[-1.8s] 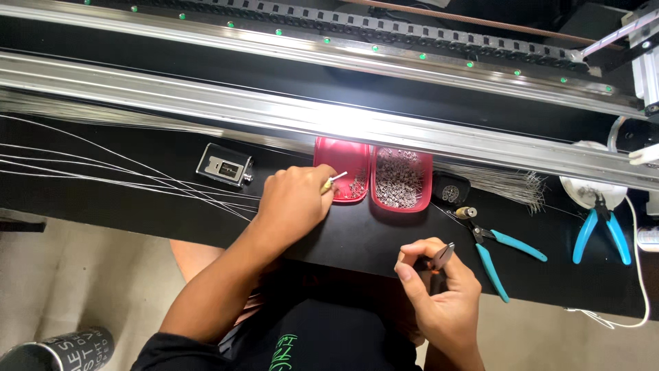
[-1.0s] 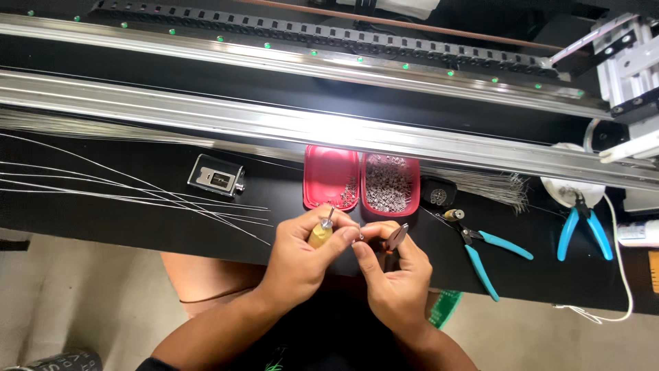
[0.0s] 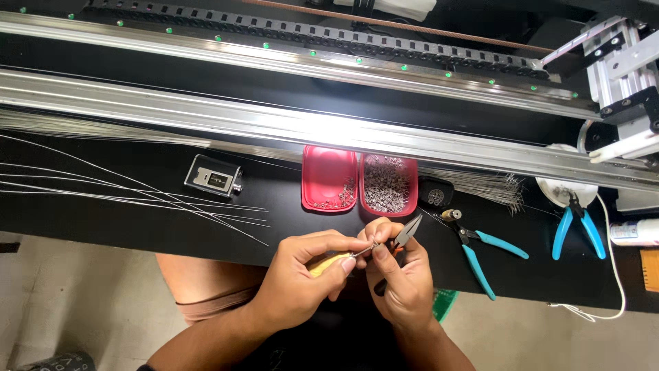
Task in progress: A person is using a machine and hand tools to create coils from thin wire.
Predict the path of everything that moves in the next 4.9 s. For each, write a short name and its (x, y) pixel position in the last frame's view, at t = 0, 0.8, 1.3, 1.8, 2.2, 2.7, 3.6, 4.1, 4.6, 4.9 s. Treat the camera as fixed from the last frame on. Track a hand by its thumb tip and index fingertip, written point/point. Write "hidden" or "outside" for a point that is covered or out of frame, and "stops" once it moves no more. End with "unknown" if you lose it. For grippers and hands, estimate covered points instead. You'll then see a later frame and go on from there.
yellow-handled coiling rod: (332, 265) (323, 262) (336, 257) (320, 260) (324, 258) (327, 261) (334, 201) (315, 190) (311, 223) (328, 267)
orange-handled needle-nose pliers: (397, 245) (361, 261) (363, 258) (356, 260) (357, 262) (361, 261) (390, 258) (387, 256) (387, 222) (414, 252)
small wire coil: (374, 244) (354, 243) (357, 242) (348, 243) (351, 244) (354, 246) hidden hidden hidden hidden
small wire coil: hidden hidden hidden hidden hidden hidden hidden hidden (348, 218) (369, 256)
left hand: (353, 261)/(370, 245) (342, 256)/(352, 240) (340, 254)/(352, 241) (339, 253)/(347, 243) (341, 254)/(349, 243) (345, 260)/(352, 246) (340, 206)/(337, 196) (330, 187)/(327, 186) (339, 219)/(340, 223) (355, 269)/(359, 242)
right hand: (377, 248)/(375, 244) (368, 263)/(353, 244) (368, 266)/(352, 250) (362, 265)/(347, 250) (363, 264)/(347, 253) (367, 266)/(351, 260) (396, 263)/(375, 263) (383, 264)/(372, 262) (356, 228)/(355, 219) (382, 247)/(381, 249)

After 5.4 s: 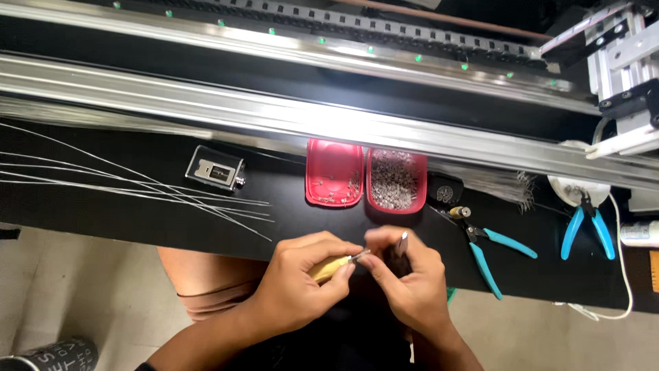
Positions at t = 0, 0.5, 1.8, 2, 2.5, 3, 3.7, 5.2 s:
yellow-handled coiling rod: (332, 268) (325, 259) (329, 262) (331, 265) (332, 259) (317, 180) (318, 207) (329, 252)
orange-handled needle-nose pliers: (399, 254) (365, 257) (360, 258) (360, 261) (366, 258) (380, 254) (406, 238) (368, 252)
small wire coil: (361, 256) (356, 242) (356, 247) (357, 250) (359, 244) hidden hidden hidden
small wire coil: hidden hidden hidden hidden hidden hidden (349, 219) (362, 237)
left hand: (350, 266)/(362, 253) (344, 253)/(352, 241) (348, 258)/(353, 245) (348, 262)/(354, 247) (349, 256)/(356, 243) (318, 186)/(319, 178) (348, 214)/(346, 220) (350, 250)/(362, 236)
right hand: (364, 256)/(371, 239) (368, 262)/(356, 248) (365, 264)/(355, 266) (364, 266)/(360, 277) (375, 261)/(363, 270) (384, 260)/(367, 268) (372, 235)/(369, 226) (373, 256)/(359, 243)

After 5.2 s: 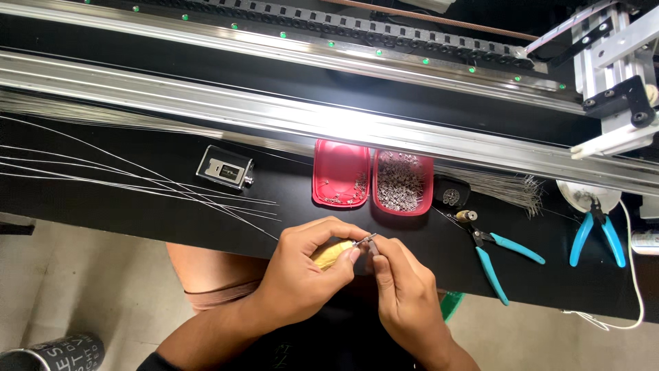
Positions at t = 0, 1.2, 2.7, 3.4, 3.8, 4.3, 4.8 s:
yellow-handled coiling rod: (335, 254) (341, 259) hidden (321, 183) (327, 213) (339, 251) (343, 262)
orange-handled needle-nose pliers: (374, 255) (370, 258) (440, 276) (439, 271) (422, 259) (412, 247) (413, 252)
left hand: (356, 252)/(367, 238) (358, 256)/(364, 241) (381, 215)/(395, 188) (317, 190)/(313, 189) (357, 215)/(354, 210) (365, 252)/(373, 227) (365, 264)/(372, 250)
right hand: (378, 259)/(364, 245) (374, 260)/(369, 272) (398, 270)/(412, 253) (401, 264)/(407, 255) (387, 253)/(390, 250) (384, 243)/(382, 242) (379, 251)/(378, 242)

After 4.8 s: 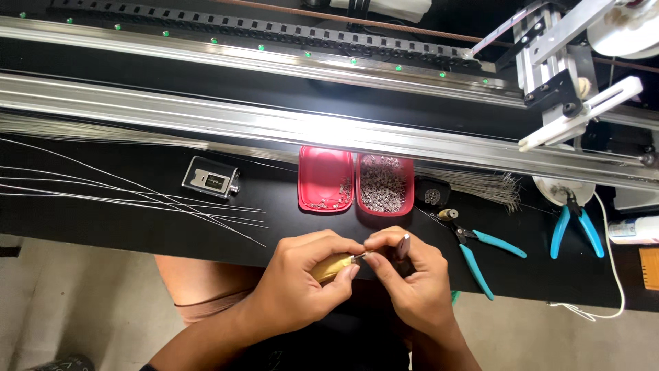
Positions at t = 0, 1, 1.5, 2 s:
yellow-handled coiling rod: (334, 267) (343, 255) (333, 260) (332, 262)
orange-handled needle-nose pliers: (403, 254) (364, 258) stops
small wire coil: (364, 254) (359, 244) (356, 242) (358, 247)
left hand: (355, 267)/(362, 253) (344, 254)/(355, 247) (346, 253)/(353, 244) (350, 258)/(355, 246)
right hand: (369, 254)/(368, 245) (370, 263)/(354, 256) (366, 263)/(353, 253) (366, 262)/(363, 277)

